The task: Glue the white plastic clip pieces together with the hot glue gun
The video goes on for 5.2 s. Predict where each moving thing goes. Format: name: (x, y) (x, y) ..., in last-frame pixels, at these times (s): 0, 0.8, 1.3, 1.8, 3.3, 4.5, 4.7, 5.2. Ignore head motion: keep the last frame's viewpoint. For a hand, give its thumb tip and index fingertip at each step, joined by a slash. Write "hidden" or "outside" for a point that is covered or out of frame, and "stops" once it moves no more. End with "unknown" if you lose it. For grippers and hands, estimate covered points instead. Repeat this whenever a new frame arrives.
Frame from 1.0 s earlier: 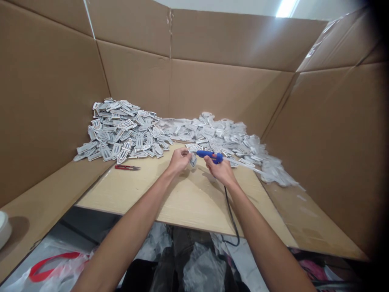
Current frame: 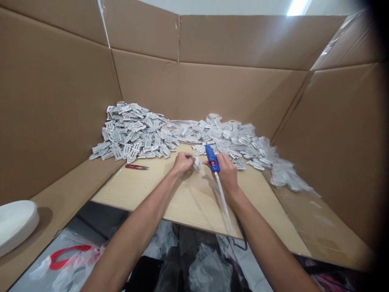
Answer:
white plastic clip: hidden hidden hidden hidden (203, 162) (197, 156) stops
left hand: (197, 160)/(196, 161) (179, 156)/(180, 150) (196, 159)/(203, 152) (192, 156)/(195, 154) (208, 173)/(210, 167) (203, 160)/(203, 154) stops
right hand: (207, 161)/(212, 164) (208, 164)/(213, 164) (209, 174)/(209, 170) (211, 177)/(212, 170) (211, 164)/(213, 167) (207, 160)/(210, 170) (206, 160)/(212, 172) (207, 160)/(215, 173)

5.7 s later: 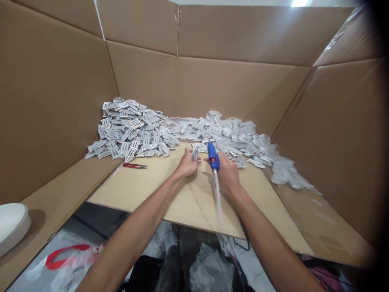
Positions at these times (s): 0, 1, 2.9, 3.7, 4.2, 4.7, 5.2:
blue hot glue gun: (213, 156) (217, 157) (253, 155) (220, 157) (210, 159) (194, 177) (221, 151)
bunch of white plastic clips: hidden hidden (236, 150) (222, 156) (211, 162) stops
white plastic clip: hidden hidden hidden hidden hidden (173, 146) (190, 153)
right hand: (208, 161)/(211, 163) (211, 156)/(214, 171) (247, 153)/(246, 157) (215, 161)/(216, 159) (207, 165)/(207, 161) (199, 185)/(192, 183) (209, 159)/(212, 160)

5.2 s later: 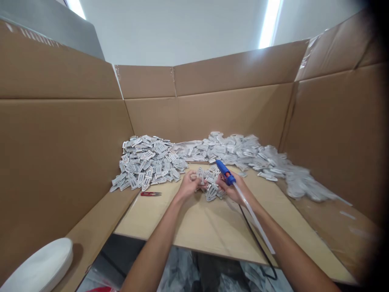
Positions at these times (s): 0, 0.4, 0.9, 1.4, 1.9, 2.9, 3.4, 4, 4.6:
blue hot glue gun: (225, 171) (219, 174) (219, 175) (221, 173) (220, 174) (219, 175) (218, 176) stops
white plastic clip: (198, 176) (207, 182) (209, 183) (204, 180) (201, 180) (202, 179) (200, 182) (200, 179) (200, 178)
left hand: (205, 175)/(199, 174) (217, 183)/(214, 180) (214, 188)/(218, 181) (214, 181)/(208, 177) (204, 174)/(200, 173) (207, 181)/(205, 177) (204, 174)/(199, 176) (206, 185)/(204, 177) (208, 183)/(204, 176)
right hand: (215, 180)/(219, 181) (217, 183)/(218, 180) (217, 186)/(220, 181) (217, 180)/(222, 180) (220, 182)/(223, 182) (213, 181)/(218, 182) (213, 179)/(215, 184) (211, 183)/(213, 190) (211, 182)/(210, 185)

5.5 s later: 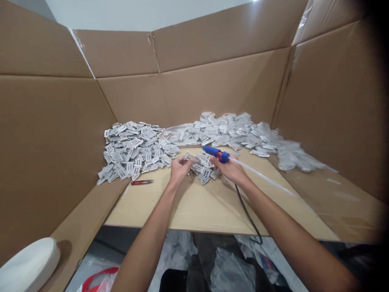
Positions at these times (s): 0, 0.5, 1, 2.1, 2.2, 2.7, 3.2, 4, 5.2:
blue hot glue gun: (216, 152) (210, 158) (211, 157) (216, 152) (214, 153) (202, 170) (194, 188) (219, 151) (209, 160)
white plastic clip: (189, 159) (192, 159) (192, 160) (149, 130) (128, 113) hidden hidden hidden hidden
white plastic clip: hidden hidden hidden hidden hidden (186, 163) (166, 154) (194, 159) (198, 165)
left hand: (196, 157)/(193, 159) (197, 158)/(194, 163) (196, 159)/(194, 163) (155, 128)/(156, 131) (153, 125)/(153, 126) (192, 162)/(192, 162) (172, 150)/(172, 151) (200, 155)/(199, 157) (207, 173)/(207, 162)
right hand: (209, 156)/(215, 167) (206, 162)/(211, 173) (206, 162)/(214, 174) (210, 156)/(215, 160) (209, 156)/(215, 161) (198, 183)/(199, 181) (203, 197)/(201, 195) (209, 155)/(211, 157) (205, 164)/(207, 168)

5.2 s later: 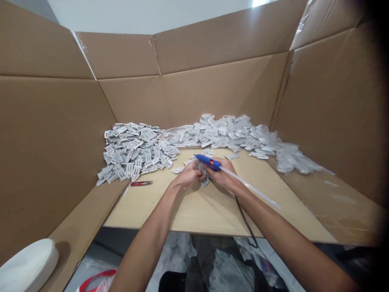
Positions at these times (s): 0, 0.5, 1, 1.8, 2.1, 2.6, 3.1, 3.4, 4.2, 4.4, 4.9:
blue hot glue gun: (208, 161) (214, 156) (209, 162) (210, 160) (205, 165) (215, 156) (211, 158) (212, 157) (212, 158) (215, 155) (207, 163)
white plastic clip: (198, 166) (193, 162) (192, 159) (193, 159) (193, 159) (192, 159) (194, 161) (194, 161) (185, 162) (157, 144) hidden
left hand: (207, 175)/(206, 164) (196, 158)/(195, 161) (201, 166)/(197, 160) (201, 164)/(198, 160) (198, 162)/(198, 158) (196, 158)/(192, 161) (197, 158)/(193, 160) (197, 159)/(193, 159) (187, 162)/(185, 165) (157, 139)/(155, 141) (186, 175)/(184, 174)
right hand: (205, 166)/(207, 169) (206, 160)/(212, 165) (203, 164)/(203, 166) (203, 163)/(202, 165) (202, 170)/(202, 171) (207, 158)/(213, 168) (206, 159)/(211, 173) (206, 159)/(212, 172) (207, 162)/(212, 165) (209, 159)/(215, 164) (202, 170)/(205, 169)

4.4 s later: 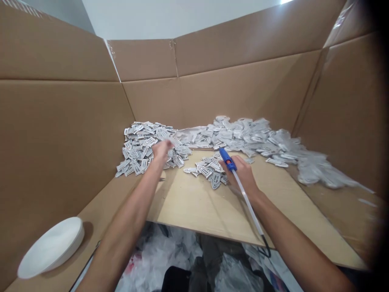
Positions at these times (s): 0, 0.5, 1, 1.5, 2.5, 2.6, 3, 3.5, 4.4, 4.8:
blue hot glue gun: (227, 159) (219, 166) (195, 181) (219, 158) (226, 155) (229, 154) (223, 157) (226, 157) (219, 163) (218, 163)
white plastic clip: hidden (193, 171) (168, 152) (193, 151) (203, 162) (202, 162) (202, 163) (210, 166) (200, 161) (201, 161)
left hand: (171, 139)/(168, 140) (197, 176)/(194, 175) (173, 149)/(171, 150) (200, 155)/(193, 142) (217, 167)/(210, 165) (217, 168)/(209, 164) (217, 169)/(208, 164) (220, 177)/(220, 166) (208, 162)/(203, 161) (209, 166)/(205, 161)
right hand: (221, 162)/(227, 167) (213, 172)/(217, 172) (199, 188)/(195, 184) (212, 165)/(216, 165) (214, 162)/(218, 162) (219, 159)/(222, 161) (214, 164)/(218, 163) (215, 162)/(218, 161) (213, 165)/(217, 173) (212, 165)/(214, 172)

